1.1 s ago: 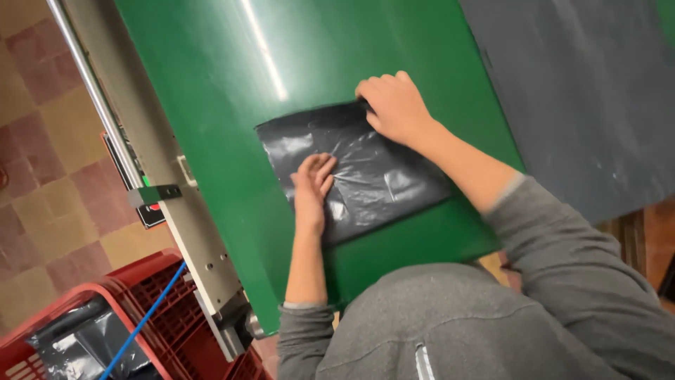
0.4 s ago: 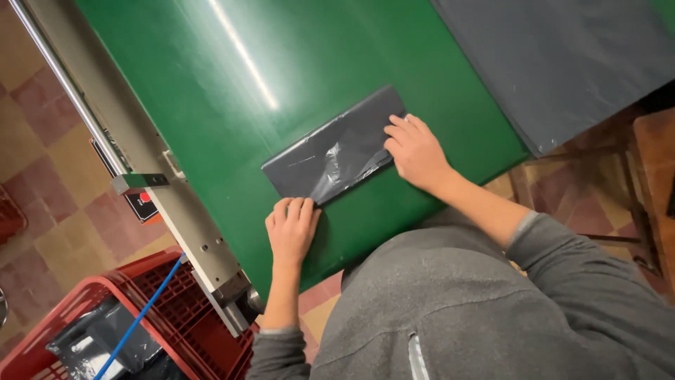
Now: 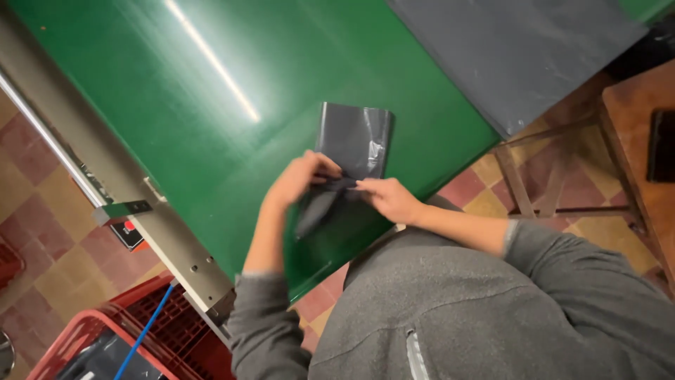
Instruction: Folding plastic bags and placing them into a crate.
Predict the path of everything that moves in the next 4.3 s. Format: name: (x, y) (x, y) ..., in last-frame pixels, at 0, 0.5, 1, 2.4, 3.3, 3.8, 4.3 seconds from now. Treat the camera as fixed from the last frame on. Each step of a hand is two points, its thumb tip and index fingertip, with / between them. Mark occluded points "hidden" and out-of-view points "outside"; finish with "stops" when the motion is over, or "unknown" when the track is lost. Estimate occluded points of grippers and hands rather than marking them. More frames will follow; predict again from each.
dark gray plastic bag: (346, 164) (354, 144) (340, 173) stops
dark gray plastic bag: (512, 47) (512, 47) (450, 14) (433, 85) (483, 75) (488, 77) (419, 123)
left hand: (315, 152)/(333, 170) (350, 127)/(339, 133) (537, 126)/(541, 106) (387, 63)/(401, 49) (507, 89)/(495, 93) (472, 49)/(452, 50) (387, 145)/(371, 142)
right hand: (365, 196)/(355, 188) (393, 144)/(384, 150) (625, 78)/(606, 37) outside (513, 107)/(494, 97) (520, 75)/(510, 71) (433, 128)/(425, 99)

